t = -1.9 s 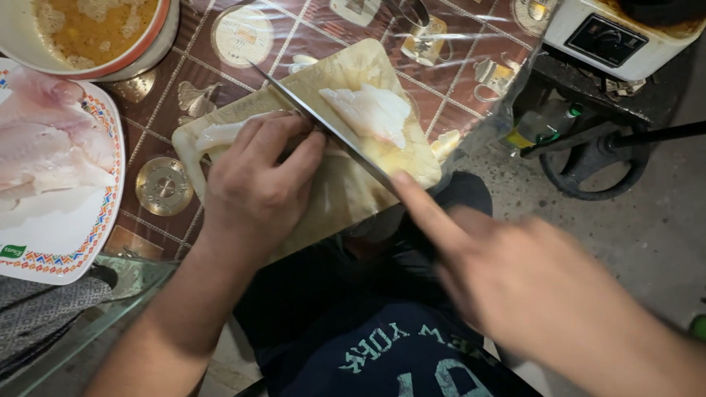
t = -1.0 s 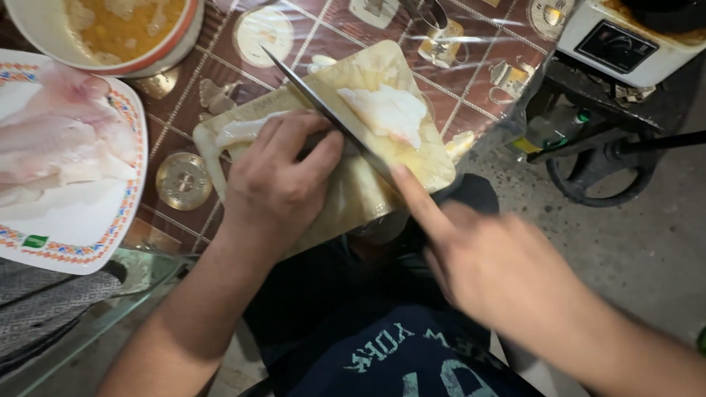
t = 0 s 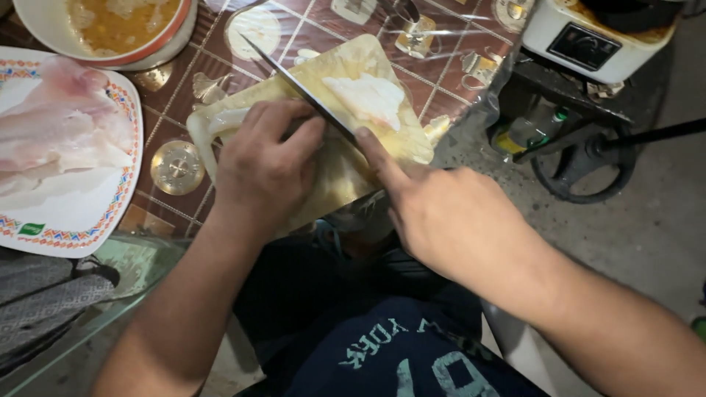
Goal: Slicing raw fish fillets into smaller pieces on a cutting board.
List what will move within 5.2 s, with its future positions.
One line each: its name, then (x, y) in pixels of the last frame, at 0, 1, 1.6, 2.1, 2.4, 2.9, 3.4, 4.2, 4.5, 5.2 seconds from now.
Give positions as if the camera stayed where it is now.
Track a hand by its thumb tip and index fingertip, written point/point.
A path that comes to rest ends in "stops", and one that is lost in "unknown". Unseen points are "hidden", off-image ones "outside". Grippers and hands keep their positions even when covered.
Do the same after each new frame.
long kitchen knife: (323, 111) (359, 106) (350, 131) (347, 136) (348, 144) (345, 136) (326, 110) (303, 91) (346, 130) (354, 115)
long strip of raw fish fillet: (265, 117) (291, 120) (285, 121) (282, 117) (284, 114) (286, 110) (270, 110) (255, 115) stops
left hand: (317, 141)/(326, 124) (320, 142)/(316, 110) (315, 135)/(314, 120) (316, 133)/(321, 117) (321, 129)/(324, 113) (320, 126)/(325, 109) (315, 130)/(318, 112) (311, 143)/(315, 124) stops
right hand: (406, 209)/(374, 128) (435, 214)/(407, 137) (431, 242)/(400, 157) (442, 253)/(408, 176) (451, 266)/(406, 190) (439, 250)/(401, 183) (416, 225)/(387, 148) (388, 202)/(363, 117) (416, 245)/(395, 160) (419, 220)/(401, 136)

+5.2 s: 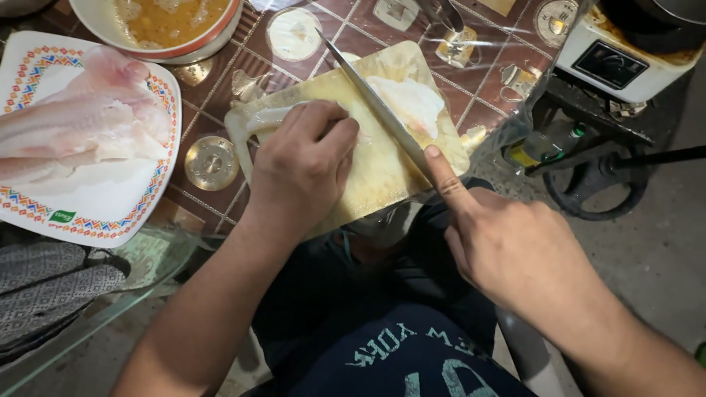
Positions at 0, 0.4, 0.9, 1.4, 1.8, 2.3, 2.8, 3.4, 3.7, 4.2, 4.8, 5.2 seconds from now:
long kitchen knife: (389, 119) (384, 121) (416, 105) (375, 134) (368, 129) (363, 125) (340, 105) (343, 102) (343, 108) (371, 112) (394, 121) (382, 131)
long strip of raw fish fillet: (298, 116) (309, 117) (314, 121) (312, 121) (305, 120) (297, 118) (297, 119) (299, 115) (300, 115) (305, 120) (319, 121) (304, 119)
left hand: (351, 142)/(354, 130) (355, 136)/(356, 112) (343, 139)/(338, 112) (344, 137)/(344, 120) (344, 136)/(344, 119) (342, 135)/(342, 122) (344, 135)/(345, 124) (343, 137)/(345, 123) (345, 136)/(344, 125) (345, 140)/(343, 128) (340, 146)/(330, 99) (336, 139)/(340, 123)
right hand: (448, 228)/(436, 143) (449, 243)/(430, 159) (469, 223)/(464, 138) (447, 250)/(428, 165) (439, 242)/(415, 155) (435, 227)/(409, 143) (416, 216)/(399, 137) (414, 214)/(396, 130) (411, 216)/(394, 133) (430, 212)/(415, 128) (458, 227)/(441, 143) (452, 245)/(434, 156)

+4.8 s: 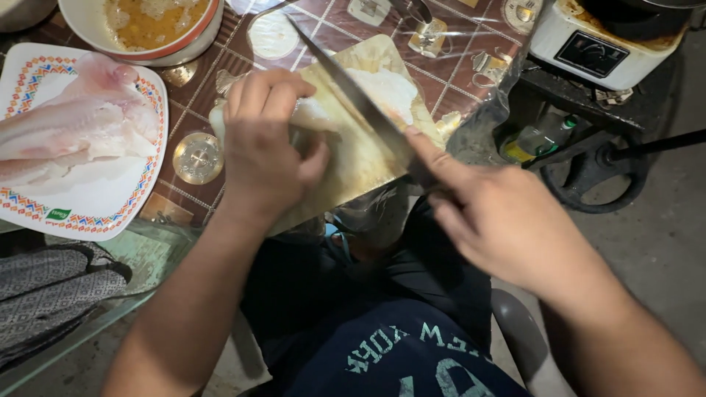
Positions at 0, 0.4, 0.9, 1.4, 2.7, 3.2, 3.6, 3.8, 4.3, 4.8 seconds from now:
long kitchen knife: (366, 107) (355, 117) (346, 129) (342, 142) (336, 123) (346, 131) (344, 104) (343, 108) (343, 111) (335, 125)
long strip of raw fish fillet: (296, 111) (280, 109) (276, 108) (280, 103) (268, 113) (265, 114) (268, 112) (272, 111) (280, 106) (270, 110)
left hand: (319, 135)/(304, 88) (314, 128)/(315, 112) (311, 120)/(318, 110) (316, 116)/(318, 105) (302, 124)/(312, 111) (304, 128)/(310, 119) (307, 129)/(307, 124) (308, 125)/(309, 114) (296, 126)/(292, 93) (307, 124)/(304, 112)
right hand: (434, 207)/(412, 126) (429, 224)/(406, 138) (433, 245)/(402, 165) (432, 253)/(400, 190) (392, 211)/(367, 126) (411, 243)/(394, 161) (405, 204)/(389, 126) (419, 214)/(393, 133) (419, 222)/(392, 142) (411, 233)/(383, 145)

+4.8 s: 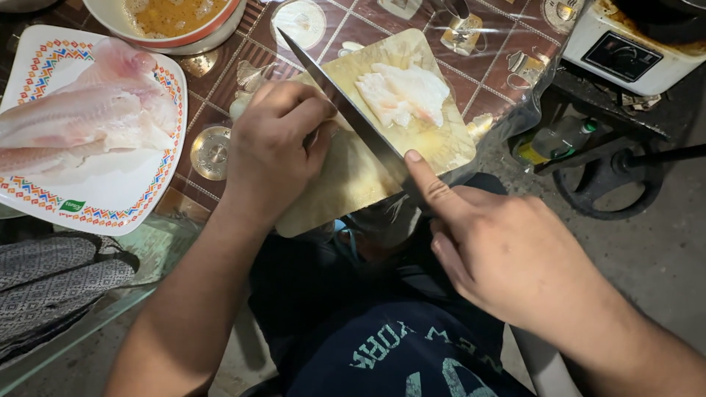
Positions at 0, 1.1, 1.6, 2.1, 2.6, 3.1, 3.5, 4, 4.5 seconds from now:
long kitchen knife: (362, 127) (336, 103) (321, 90) (381, 113) (369, 125) (380, 123) (358, 136) (338, 117) (320, 96)
long strip of raw fish fillet: (295, 109) (286, 112) (284, 109) (288, 108) (302, 107) (300, 109) (282, 106) (278, 107) (274, 107)
left hand: (333, 125)/(330, 113) (326, 126)/(329, 113) (324, 128)/(328, 118) (327, 123)/(324, 118) (333, 126)/(325, 89) (309, 123)/(304, 108) (317, 121)/(314, 113) stops
right hand: (437, 243)/(412, 150) (408, 209)/(387, 127) (385, 188)/(370, 111) (448, 225)/(435, 154) (450, 249)/(426, 165) (456, 240)/(437, 157) (438, 251)/(412, 162) (420, 224)/(387, 139) (402, 212)/(380, 128)

